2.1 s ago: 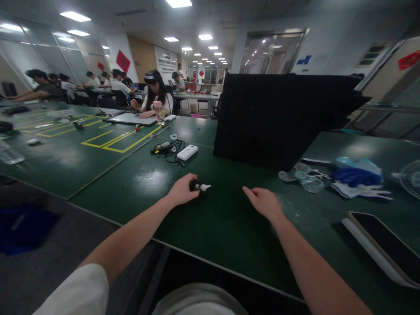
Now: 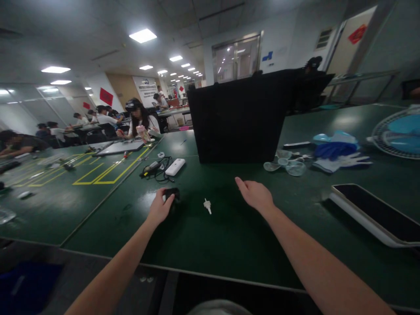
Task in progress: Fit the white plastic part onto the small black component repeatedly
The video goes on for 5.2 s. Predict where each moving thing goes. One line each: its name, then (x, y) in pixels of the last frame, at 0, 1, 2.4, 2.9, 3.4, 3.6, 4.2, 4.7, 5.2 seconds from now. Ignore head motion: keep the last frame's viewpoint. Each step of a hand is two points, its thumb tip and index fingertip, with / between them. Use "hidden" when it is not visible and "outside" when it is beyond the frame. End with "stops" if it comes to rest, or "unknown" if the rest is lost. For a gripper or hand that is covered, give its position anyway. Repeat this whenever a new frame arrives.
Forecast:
small black gearbox housing: (171, 194) (226, 185) (208, 201) (209, 200) (209, 201) (208, 201) (209, 202) (205, 201) (151, 193)
white plastic gear shaft: (207, 206) (207, 206) (257, 205) (226, 197) (221, 200) (219, 200) (220, 202) (216, 200) (157, 197)
flat white plastic gear disc: (159, 210) (159, 210) (211, 201) (212, 200) (213, 201) (213, 201) (213, 201) (210, 201) (191, 203)
left hand: (175, 193)/(170, 188) (226, 188)/(221, 179) (209, 205)/(209, 193) (209, 204)/(209, 193) (211, 206)/(210, 194) (211, 206)/(211, 194) (212, 207)/(211, 195) (205, 207)/(204, 196) (149, 200)/(153, 191)
right hand: (236, 177)/(242, 193) (248, 174)/(246, 184) (249, 196)/(260, 198) (225, 202)/(223, 196) (223, 204)/(215, 198) (223, 203)/(216, 201) (220, 199)/(220, 193) (237, 178)/(238, 190) (232, 183)/(235, 192)

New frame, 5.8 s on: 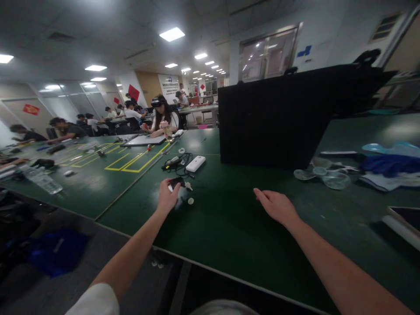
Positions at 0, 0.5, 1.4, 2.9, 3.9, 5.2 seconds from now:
small black gearbox housing: (177, 184) (237, 188) (227, 194) (235, 209) (231, 204) (224, 202)
white plastic gear shaft: (188, 186) (188, 186) (188, 186) (256, 205) (244, 201) (234, 204)
flat white plastic gear disc: (190, 200) (209, 205) (251, 216) (240, 210) (235, 205) (227, 203)
left hand: (178, 183)/(171, 178) (240, 193)/(233, 186) (226, 198)/(224, 189) (238, 218)/(238, 204) (233, 210)/(231, 199) (226, 208)/(225, 198)
right hand: (256, 190)/(259, 203) (272, 181)/(268, 193) (247, 219)/(252, 217) (246, 201)/(242, 197) (245, 199)/(243, 198) (249, 197)/(249, 205)

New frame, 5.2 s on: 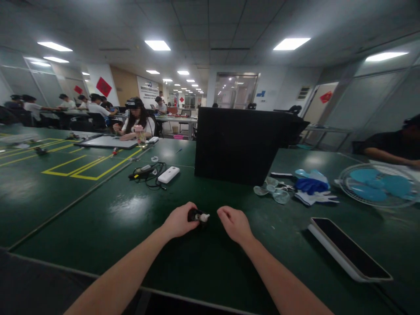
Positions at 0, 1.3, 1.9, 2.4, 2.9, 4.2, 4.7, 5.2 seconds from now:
small black gearbox housing: (195, 215) hidden (235, 218) (198, 187) (191, 204) (197, 215) (198, 217) (200, 218)
white plastic gear shaft: (204, 217) hidden hidden (220, 220) (217, 215) hidden (210, 216) (208, 218)
flat white plastic gear disc: (198, 216) hidden hidden (199, 234) (197, 233) (197, 215) (201, 218) (203, 218)
right hand: (218, 210)/(218, 217) (222, 205)/(219, 216) (251, 191)/(237, 201) (209, 218)/(210, 216) (196, 236)/(194, 233) (219, 221)/(212, 219) (213, 213)/(210, 213) (211, 215)/(209, 218)

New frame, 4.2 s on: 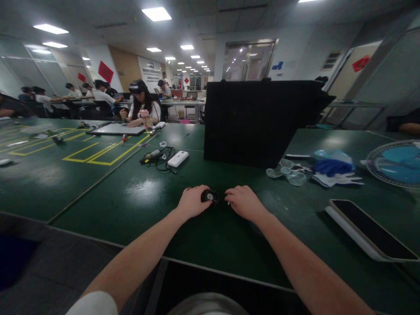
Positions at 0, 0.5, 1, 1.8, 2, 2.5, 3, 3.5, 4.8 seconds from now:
left hand: (210, 201)/(211, 191) (214, 206)/(216, 194) (216, 206)/(217, 195) stops
right hand: (232, 203)/(224, 201) (225, 195)/(222, 195) (223, 197)/(221, 200) (222, 197)/(228, 207) (221, 195)/(231, 211) (238, 185)/(242, 204) stops

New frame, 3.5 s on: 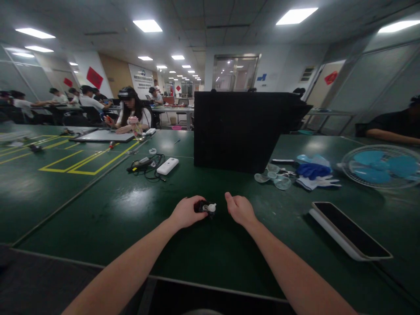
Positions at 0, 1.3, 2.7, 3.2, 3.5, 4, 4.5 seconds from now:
small black gearbox housing: (201, 207) (201, 207) (134, 193) (148, 184) (194, 190) (207, 183) (189, 191)
white plastic gear shaft: (212, 207) (212, 207) (146, 195) (151, 196) (151, 196) (151, 196) hidden
flat white plastic gear disc: (205, 207) (205, 207) (140, 202) (165, 205) (180, 208) (207, 212) (205, 211)
left hand: (206, 214)/(206, 202) (206, 214)/(207, 203) (131, 197)/(140, 187) (150, 184)/(147, 181) (195, 192)/(191, 186) (208, 184)/(205, 182) (189, 196)/(188, 185)
right hand: (225, 192)/(230, 212) (225, 191)/(230, 210) (223, 191)/(228, 210) (222, 192)/(228, 210) (225, 189)/(229, 208) (234, 183)/(231, 200) (208, 215)/(205, 214)

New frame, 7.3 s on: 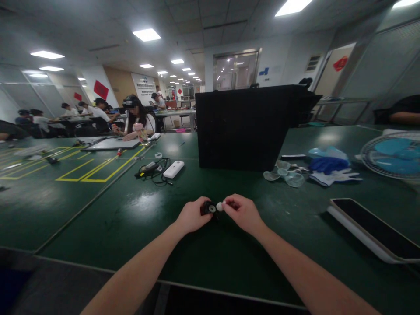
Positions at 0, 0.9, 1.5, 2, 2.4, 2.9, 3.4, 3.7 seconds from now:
small black gearbox housing: (209, 208) (204, 209) (147, 204) (125, 221) (138, 196) (201, 200) (199, 194) (198, 190)
white plastic gear shaft: (220, 207) (214, 210) (158, 205) (155, 203) (155, 203) (188, 205) (224, 208) (224, 211)
flat white plastic gear disc: (212, 208) (207, 208) (183, 215) (162, 221) stops
left hand: (210, 215)/(212, 203) (205, 213)/(208, 202) (142, 215)/(153, 203) (124, 225)/(125, 211) (140, 200)/(131, 192) (201, 202)/(198, 193) unknown
right hand: (223, 204)/(223, 206) (233, 194)/(239, 213) (231, 198)/(237, 215) unknown

